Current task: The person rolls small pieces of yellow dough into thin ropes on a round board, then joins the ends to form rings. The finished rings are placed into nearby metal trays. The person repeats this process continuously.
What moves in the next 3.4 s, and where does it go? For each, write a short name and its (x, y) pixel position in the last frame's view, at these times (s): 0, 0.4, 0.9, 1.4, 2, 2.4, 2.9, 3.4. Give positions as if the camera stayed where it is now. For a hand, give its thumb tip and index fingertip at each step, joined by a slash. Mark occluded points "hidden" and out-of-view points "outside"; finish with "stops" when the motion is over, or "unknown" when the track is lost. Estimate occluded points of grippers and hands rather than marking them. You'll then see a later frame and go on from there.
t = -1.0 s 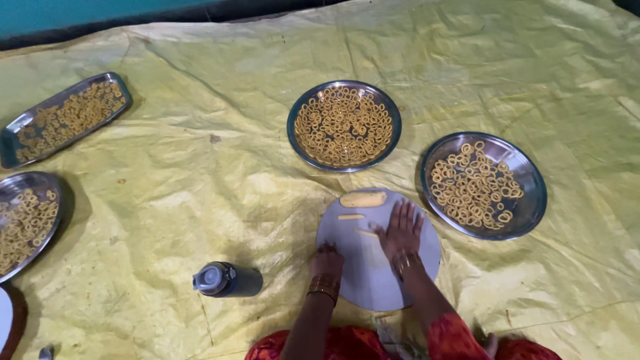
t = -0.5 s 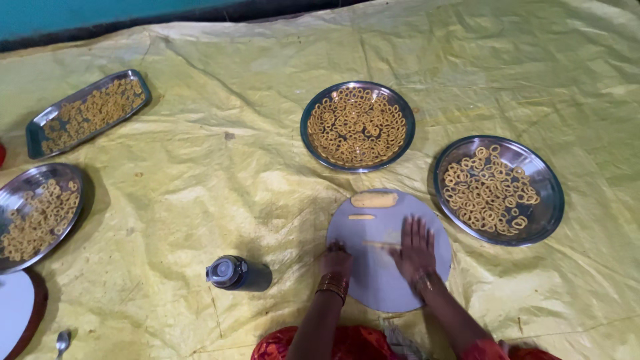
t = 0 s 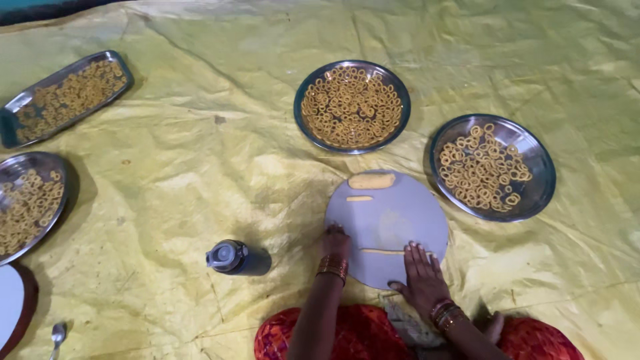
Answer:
long thin yellow dough rope: (395, 253) (396, 233) (398, 247) (397, 251) (400, 253) (402, 233) (402, 218) (402, 259)
right hand: (389, 278)/(408, 244) (356, 242)/(366, 208) (359, 257)/(368, 225) (358, 272)/(363, 237) (360, 271)/(366, 237) (374, 241)/(396, 212) (376, 213)/(399, 187) (373, 290)/(396, 257)

